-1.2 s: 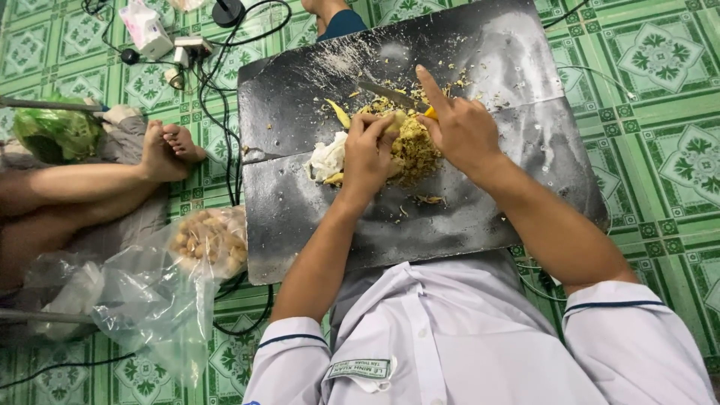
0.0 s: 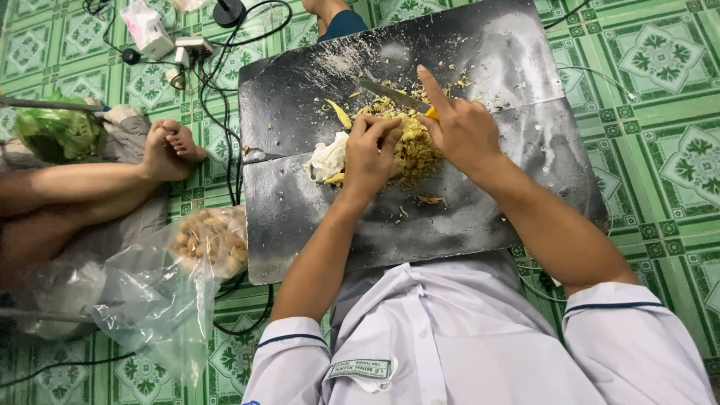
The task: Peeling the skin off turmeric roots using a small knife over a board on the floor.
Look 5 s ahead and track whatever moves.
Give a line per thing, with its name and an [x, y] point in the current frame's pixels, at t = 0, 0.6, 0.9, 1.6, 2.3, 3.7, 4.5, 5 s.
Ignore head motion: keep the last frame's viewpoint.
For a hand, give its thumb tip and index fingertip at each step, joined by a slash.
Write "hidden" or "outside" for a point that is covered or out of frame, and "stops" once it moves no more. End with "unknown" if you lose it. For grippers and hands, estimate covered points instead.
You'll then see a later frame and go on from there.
yellow turmeric root: [386, 127] [375, 108] [378, 114] [389, 116] [372, 110] [372, 111] [384, 111] [381, 112]
left hand: [401, 131]/[400, 122] [381, 118]/[380, 113] [384, 122]/[383, 118] [391, 124]/[391, 102] [374, 119]/[371, 108] [376, 122]/[368, 98] [378, 120]/[389, 106] [367, 115]/[387, 116]

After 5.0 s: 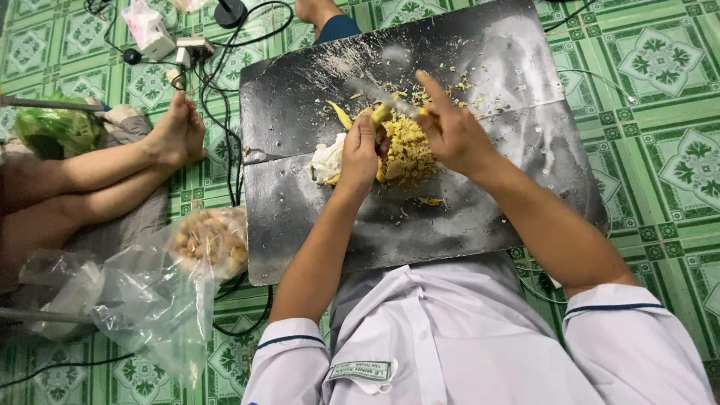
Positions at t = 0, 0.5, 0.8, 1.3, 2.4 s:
small knife with yellow handle: [399, 105] [399, 103] [401, 100] [396, 116] [390, 120]
left hand: [367, 117]/[387, 118] [364, 114]/[389, 126] [360, 115]/[391, 129] [358, 114]/[390, 130] [368, 120]/[384, 132]
right hand: [416, 114]/[419, 75] [419, 114]/[424, 72] [422, 109]/[423, 70] [414, 123]/[413, 78] [407, 128]/[411, 86]

